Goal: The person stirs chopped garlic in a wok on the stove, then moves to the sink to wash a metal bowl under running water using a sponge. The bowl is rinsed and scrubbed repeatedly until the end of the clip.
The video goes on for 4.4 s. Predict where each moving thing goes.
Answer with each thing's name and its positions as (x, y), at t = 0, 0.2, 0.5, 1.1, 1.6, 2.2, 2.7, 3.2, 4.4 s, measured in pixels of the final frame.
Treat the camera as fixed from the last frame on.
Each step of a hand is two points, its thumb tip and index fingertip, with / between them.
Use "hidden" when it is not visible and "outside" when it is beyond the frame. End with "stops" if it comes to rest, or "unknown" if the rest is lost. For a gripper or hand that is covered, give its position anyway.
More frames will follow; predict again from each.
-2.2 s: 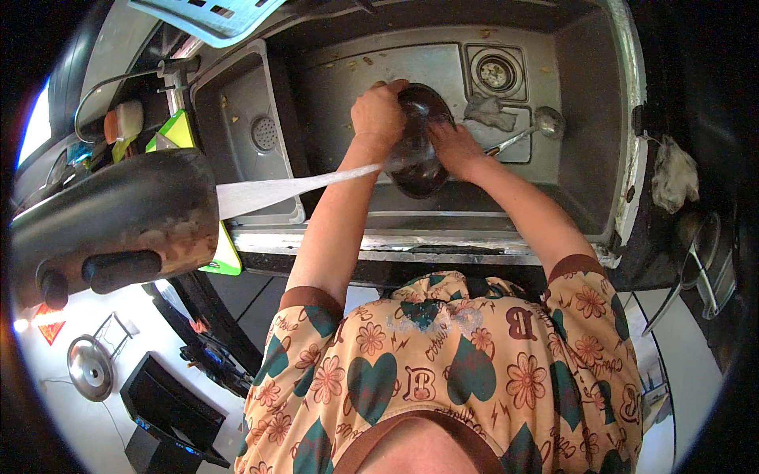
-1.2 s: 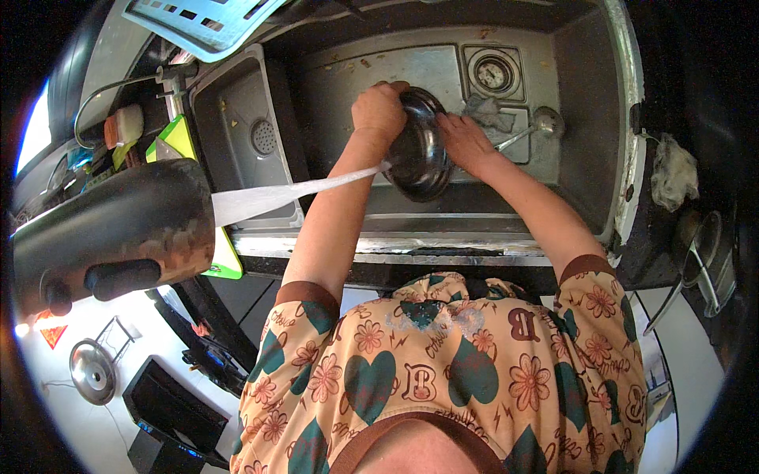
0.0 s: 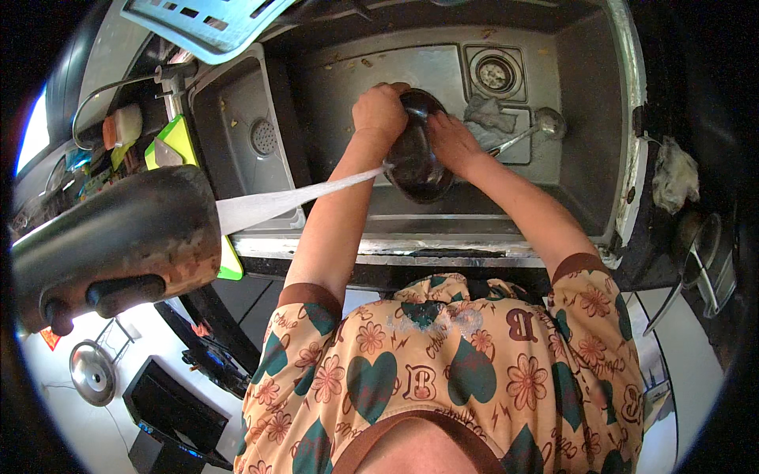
stainless steel bowl: (417, 146) (418, 144) (412, 144) (403, 128) (404, 120) stops
left hand: (395, 109)/(405, 87) (397, 109)/(407, 87) (388, 107)/(380, 85) (368, 124)/(366, 101) (366, 112)/(368, 87) (376, 107)/(378, 83) stops
right hand: (439, 142)/(431, 127) (443, 148)/(436, 133) (448, 166)/(445, 152) (437, 161)/(424, 145) (439, 160)/(423, 146) (429, 144)/(429, 139) (428, 137)/(427, 129) (426, 138)/(425, 132) (424, 119)/(420, 116)

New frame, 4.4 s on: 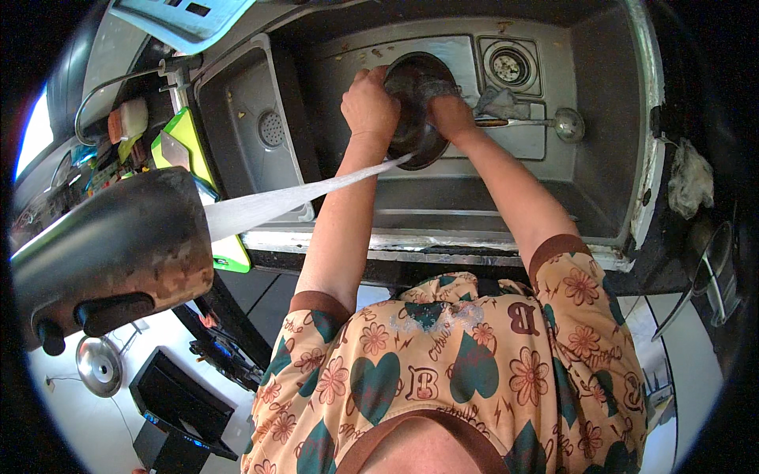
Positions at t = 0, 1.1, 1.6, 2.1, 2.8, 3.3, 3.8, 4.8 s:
stainless steel bowl: (419, 109) (414, 131) (422, 135) (428, 134) (422, 138) (419, 140) (408, 137) (390, 187)
gray scrubbing cloth: (502, 105) hidden hidden hidden (441, 173) (480, 154) (522, 135) (522, 135)
left hand: (387, 95)/(386, 71) (378, 96)/(377, 83) (380, 100)/(382, 90) (381, 97)/(382, 90) (383, 100)/(384, 91) (376, 105)/(379, 93) (367, 104)/(368, 89) (330, 193)/(321, 165)
right hand: (437, 111)/(433, 109) (431, 159)/(431, 154) (419, 153)/(417, 146) (405, 137)/(407, 131) (433, 151)/(431, 148) (483, 124)/(484, 122) (451, 129)/(454, 141) (442, 137)/(445, 127)

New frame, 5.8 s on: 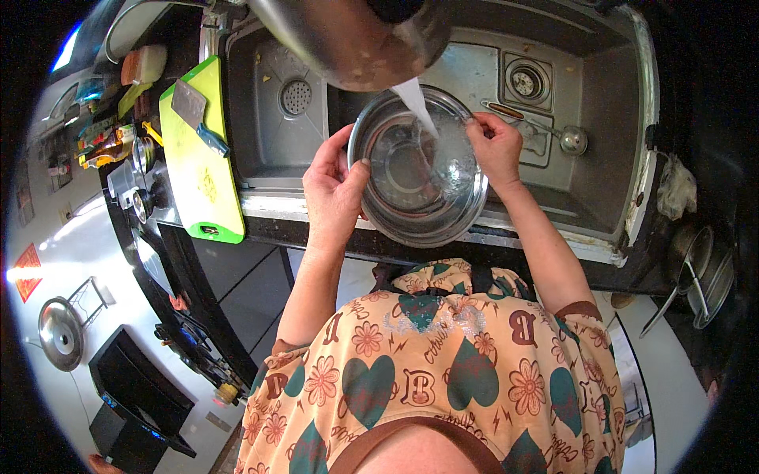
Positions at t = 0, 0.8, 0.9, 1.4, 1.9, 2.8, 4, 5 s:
stainless steel bowl: (417, 166) (424, 161) (424, 162) (429, 160) (431, 158) (460, 168) (473, 173) (468, 169)
left hand: (366, 163)/(353, 129) (373, 159)/(366, 123) (373, 160)/(366, 124) (379, 157)/(372, 120) (381, 157)/(373, 122) (408, 143)/(408, 116) (435, 139)/(435, 111) (426, 131)/(423, 105)
right hand: (472, 125)/(473, 116) (468, 112)/(471, 114) (468, 112)/(471, 114) (472, 116)/(473, 115) (478, 128)/(480, 119) (463, 119)/(472, 100) (455, 124)/(467, 96) (457, 114)/(459, 91)

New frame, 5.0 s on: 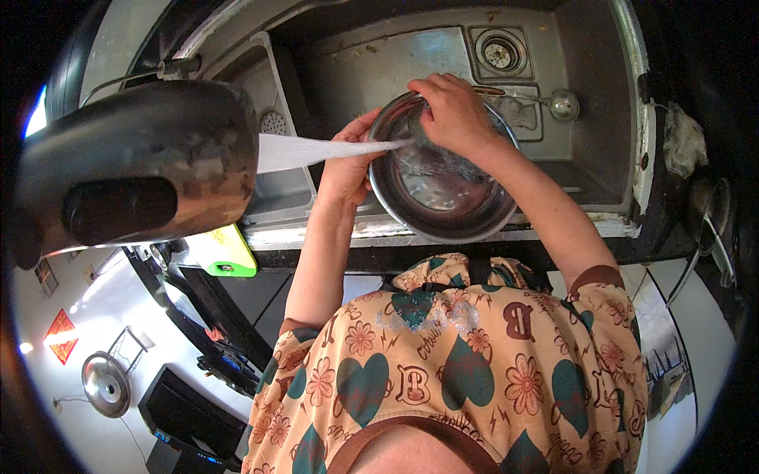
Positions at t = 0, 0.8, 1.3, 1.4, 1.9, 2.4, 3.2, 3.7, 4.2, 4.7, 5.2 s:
stainless steel bowl: (444, 166) (404, 131) (406, 114) (401, 107) (397, 120) (390, 91) (418, 106) (460, 93) (434, 116) (415, 136) (436, 143)
gray scrubbing cloth: (518, 114) (469, 96) (444, 82) (441, 96) (433, 103) (425, 109) hidden hidden hidden hidden hidden
left hand: (389, 139)/(383, 111) (371, 118)/(372, 92) (366, 113)/(365, 83) (360, 107)/(352, 82) (362, 109)/(350, 103) (355, 89)/(332, 127) (362, 120)/(355, 111) (436, 160)/(444, 117) (447, 131)/(427, 94) (425, 92)/(412, 53) (428, 81)/(429, 62)
right hand: (420, 110)/(416, 85) (473, 100)/(471, 88) (449, 90)/(451, 80) (436, 103)/(440, 103) (419, 79)/(412, 72) (423, 116)/(426, 121) (473, 119)/(461, 116) (511, 126)/(506, 98) (479, 147)/(467, 137) (467, 161)/(454, 157) (485, 169)/(469, 168)

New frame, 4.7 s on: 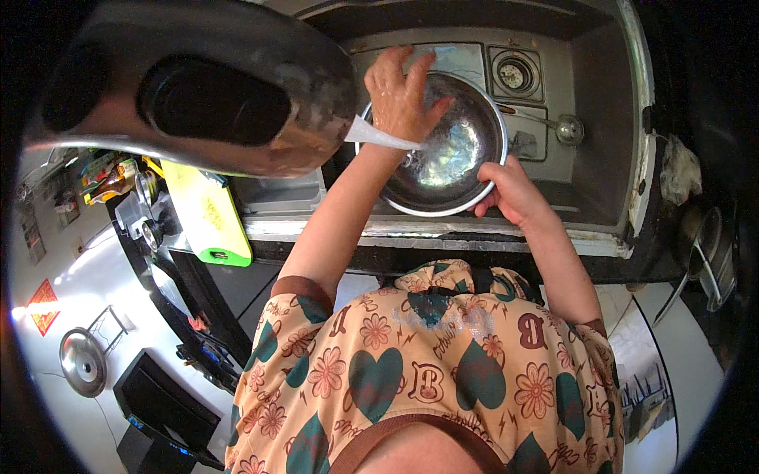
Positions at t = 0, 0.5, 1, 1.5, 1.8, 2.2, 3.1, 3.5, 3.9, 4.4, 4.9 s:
stainless steel bowl: (432, 143) (451, 152) (443, 159) (436, 158) (450, 127) (432, 95) (425, 119) (411, 136) (415, 132) (418, 126) (432, 134)
gray scrubbing cloth: hidden hidden (525, 143) (525, 143) (525, 143) hidden hidden (398, 103) (425, 126) (478, 116) (407, 73)
left hand: (446, 103)/(441, 65) (450, 93)/(452, 75) (454, 97)/(450, 83) (470, 103)/(473, 88) (490, 131)/(492, 95) (421, 102)/(428, 96) (399, 100)/(412, 130) (385, 110)/(400, 133) (356, 127)/(378, 119) (355, 126)/(373, 116) (369, 115)/(389, 111)
right hand: (480, 173)/(466, 168) (497, 182)/(481, 180) (486, 185)/(472, 186) (478, 186)/(464, 184) (483, 158)/(480, 134) (478, 157)/(482, 105) (428, 100)/(433, 81) (407, 105)/(413, 80) (420, 140)/(429, 107) (473, 115)/(469, 97) (410, 79)/(408, 72)

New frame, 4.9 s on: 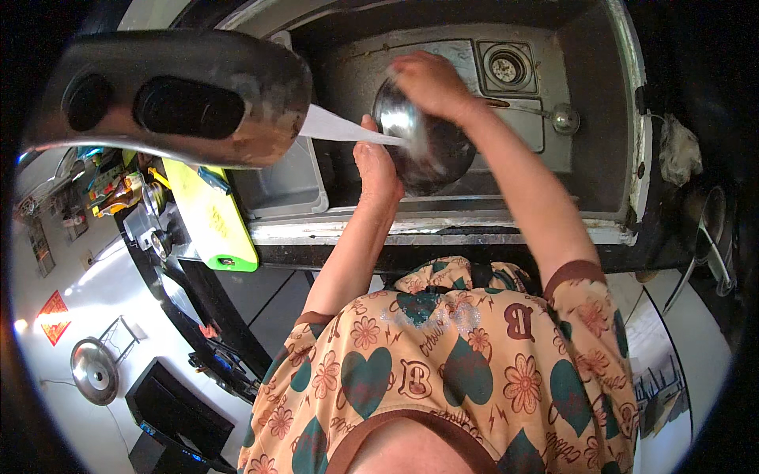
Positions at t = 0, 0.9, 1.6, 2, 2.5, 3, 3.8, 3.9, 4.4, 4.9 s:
stainless steel bowl: (425, 133) (419, 126) (415, 124) (401, 115) (434, 119) (426, 126) (418, 128) (423, 133) (410, 115) (408, 110)
gray scrubbing cloth: (395, 75) (467, 81) (463, 79) (459, 131) (414, 162) (444, 109) (402, 89) (403, 72) (459, 106) (450, 101)
left hand: (362, 118)/(382, 113) (351, 127)/(374, 121) (346, 127)/(368, 122) (340, 130)/(358, 119) (376, 116)/(389, 120) (374, 128)/(378, 116) (385, 120)/(378, 99) (388, 126)/(382, 97) (373, 118)/(380, 80) (369, 112)/(365, 76)
right hand: (399, 81)/(397, 74) (464, 86)/(457, 94) (459, 82)/(448, 90) (463, 113)/(450, 114) (431, 155)/(423, 140) (443, 134)/(441, 120) (417, 100)/(407, 86) (420, 80)/(414, 69) (453, 105)/(457, 103) (449, 105)/(457, 101)

